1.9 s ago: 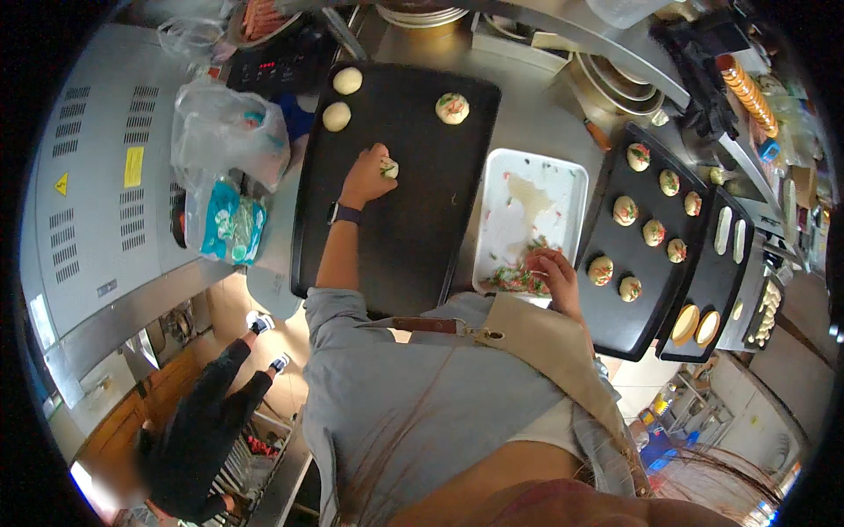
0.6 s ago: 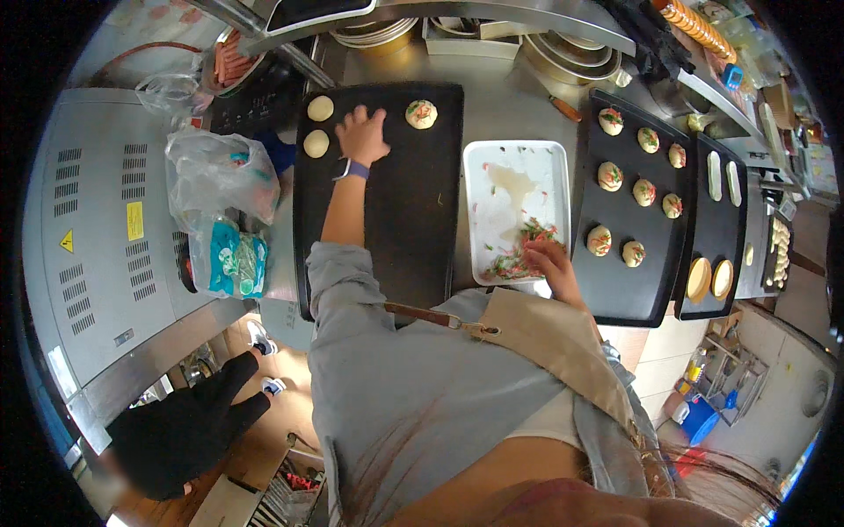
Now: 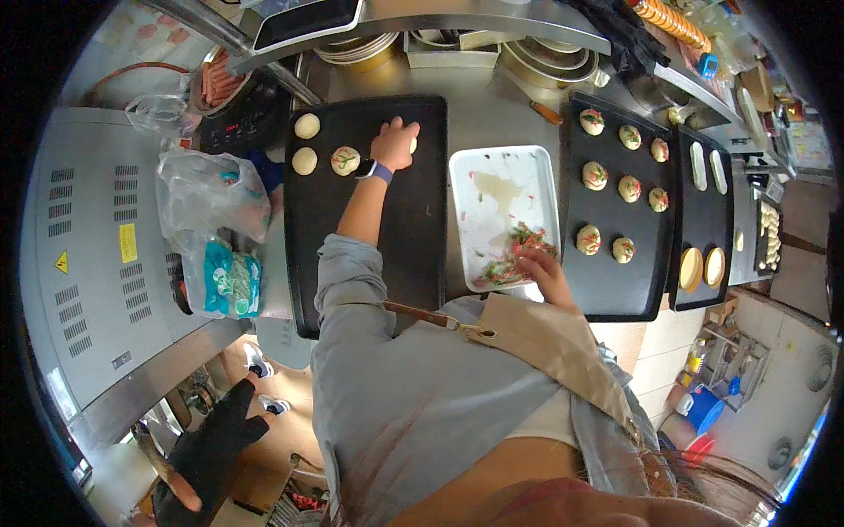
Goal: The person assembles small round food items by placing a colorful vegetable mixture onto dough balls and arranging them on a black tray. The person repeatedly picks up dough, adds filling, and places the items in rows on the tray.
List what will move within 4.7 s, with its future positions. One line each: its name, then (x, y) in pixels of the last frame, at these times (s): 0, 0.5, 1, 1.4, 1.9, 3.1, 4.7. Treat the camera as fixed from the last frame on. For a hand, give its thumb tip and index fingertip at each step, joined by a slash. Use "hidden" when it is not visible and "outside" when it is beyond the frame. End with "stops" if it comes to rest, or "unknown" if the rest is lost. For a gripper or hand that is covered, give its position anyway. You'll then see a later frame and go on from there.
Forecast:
dough ball with mostly green topping: (346, 161) (346, 161) (346, 161) (346, 161) (346, 161) (349, 157) (328, 162)
round dough ball: (305, 161) (305, 161) (305, 155) (313, 159) (470, 255) (526, 252) (521, 246)
left hand: (405, 152)/(414, 134) (419, 165)/(408, 130) (318, 157)/(297, 147) (321, 166)/(310, 149) (482, 275)/(486, 231) (353, 165)/(338, 137) (389, 129)/(372, 108)
right hand: (524, 262)/(520, 254) (527, 260)/(519, 255) (526, 261)/(519, 253) (519, 260)/(514, 254) (487, 236)/(470, 232) (542, 240)/(528, 228) (529, 244)/(522, 231)

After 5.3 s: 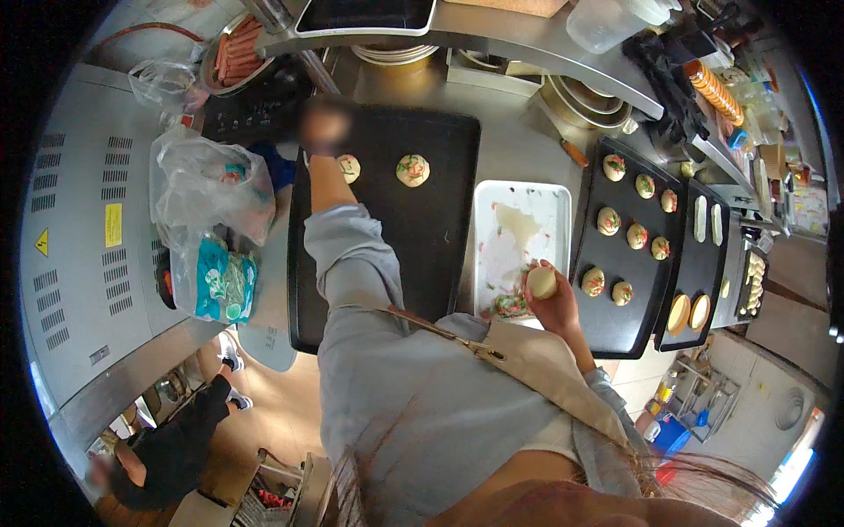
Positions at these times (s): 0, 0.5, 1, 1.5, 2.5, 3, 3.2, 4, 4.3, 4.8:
round dough ball: (541, 282) (542, 295) (559, 322) (571, 314) (559, 311) (561, 311) (542, 313) (529, 311) (555, 293) (576, 306)
round dough ball: (366, 202) (401, 270) (392, 278) stops
left hand: (338, 119)/(323, 112) (401, 275)/(395, 252) (439, 250)/(445, 232) (443, 264)/(440, 257) (541, 271)/(558, 274) (525, 269)/(525, 265) (494, 276)/(493, 267) (488, 281)/(492, 273) (486, 279)/(490, 271) (523, 266)/(525, 260)
right hand: (553, 273)/(541, 264) (553, 278)/(540, 267) (571, 298)/(561, 285) (580, 295)/(573, 282) (543, 304)/(564, 277) (556, 300)/(558, 288) (542, 303)/(536, 295) (530, 302)/(521, 294) (558, 284)/(556, 271) (577, 295)/(572, 277)

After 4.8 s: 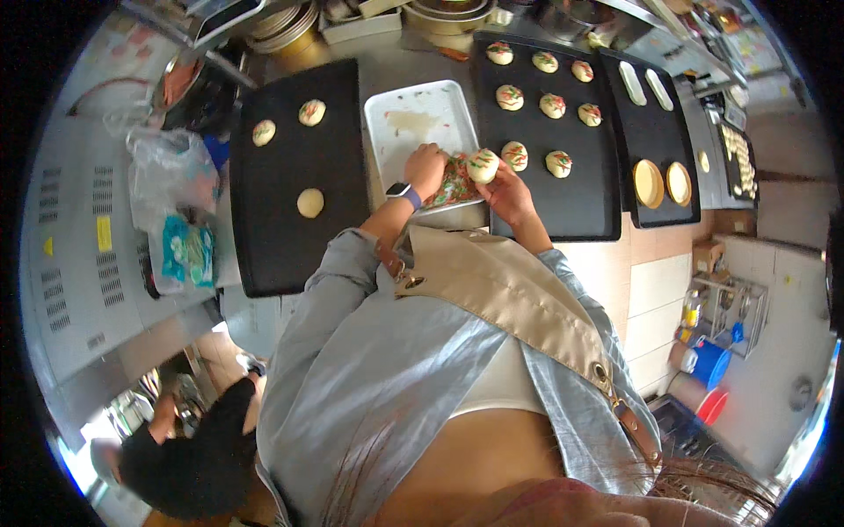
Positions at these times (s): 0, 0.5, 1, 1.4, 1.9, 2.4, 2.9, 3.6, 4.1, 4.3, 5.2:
round dough ball: (483, 166) (467, 151) (467, 151) (442, 151) (354, 160) (318, 166) stops
round dough ball: (310, 203) (310, 203) (310, 203) (310, 203) (310, 203) (310, 203) (310, 203) (375, 178) (495, 142) (496, 148) (475, 172)
left hand: (439, 165)/(440, 159) (460, 160)/(465, 146) (457, 168)/(468, 145) (449, 171)/(453, 134) (366, 171)/(354, 152) (332, 173)/(313, 159) (335, 180)/(308, 155) (386, 192)/(385, 169) (447, 161)/(452, 144) (447, 187)/(458, 179) (433, 192)/(435, 178)
right hand: (495, 168)/(484, 153) (478, 154)/(469, 143) (478, 151)/(467, 141) (468, 147)/(445, 136) (449, 141)/(424, 148) (502, 150)/(475, 151) (502, 148)/(476, 149) (452, 161)/(440, 162) (513, 148)/(506, 139) (512, 154)/(511, 145) (489, 167)/(482, 162)

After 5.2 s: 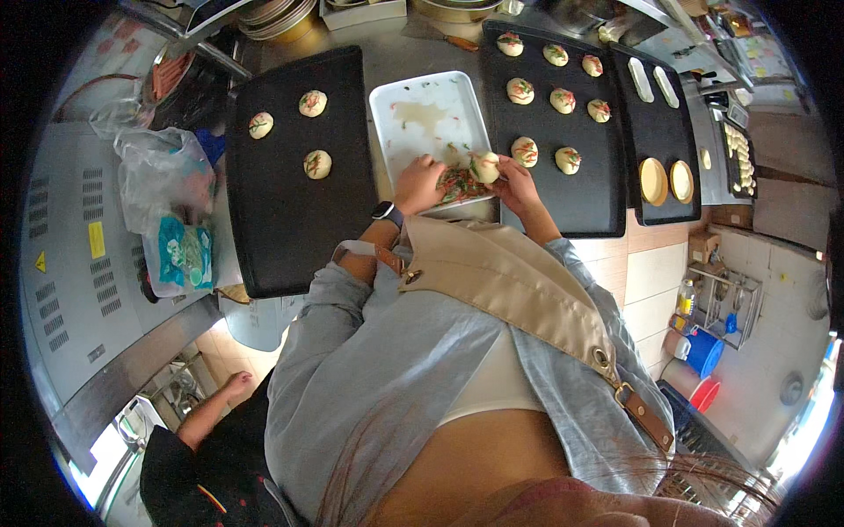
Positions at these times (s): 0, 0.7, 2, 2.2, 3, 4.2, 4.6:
round dough ball: (485, 167) (487, 162) (480, 150) (473, 149) (444, 159) (266, 187) (261, 190)
left hand: (441, 187)/(442, 172) (425, 165)/(427, 160) (468, 160)/(478, 132) (471, 169)/(476, 125) (453, 176)/(441, 150) (285, 193)/(249, 175) (256, 202)/(232, 194)
right hand: (497, 162)/(490, 155) (498, 163)/(490, 149) (484, 149)/(472, 135) (483, 150)/(470, 136) (476, 142)/(442, 142) (489, 150)/(468, 155) (340, 216)/(337, 212)

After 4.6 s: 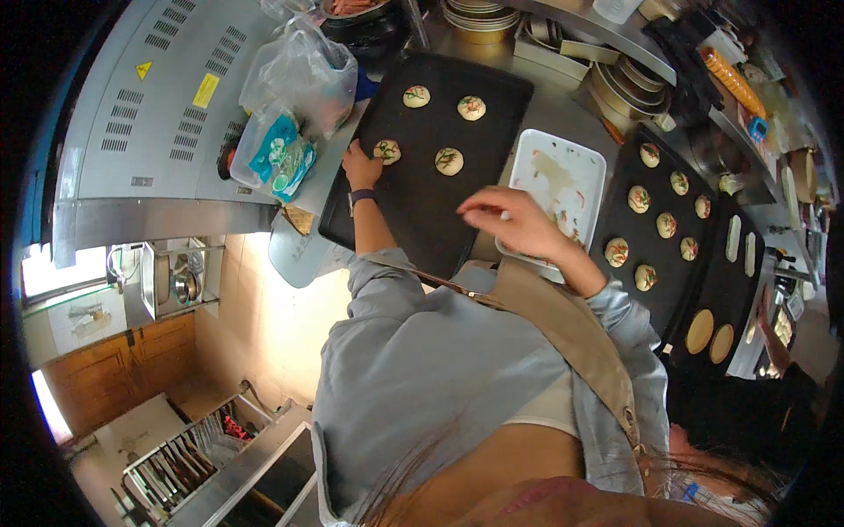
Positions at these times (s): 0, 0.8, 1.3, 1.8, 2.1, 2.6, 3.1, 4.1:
left hand: (374, 158)/(357, 138) (484, 146)/(478, 127) (446, 226)/(455, 208) (616, 199)/(639, 198) (448, 214)/(455, 192) (371, 181)/(365, 171) (379, 155)/(376, 152) (527, 229)/(531, 227)
right hand: (468, 220)/(465, 214) (281, 471)/(277, 461) outside outside (640, 296)/(649, 252) (613, 252)/(613, 238) (585, 229)/(582, 221) (578, 258)/(580, 255)

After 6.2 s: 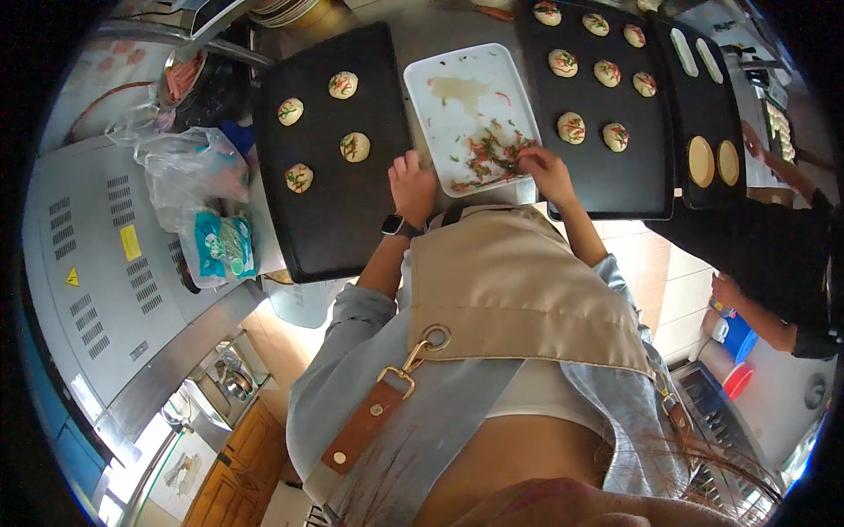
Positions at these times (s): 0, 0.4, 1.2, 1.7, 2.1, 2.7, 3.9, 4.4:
left hand: (425, 175)/(422, 177) (350, 142)/(349, 141) (286, 122)/(287, 113) (403, 124)/(402, 113) (485, 172)/(486, 168) (379, 143)/(376, 139) (355, 146)/(344, 135) (372, 155)/(367, 130)

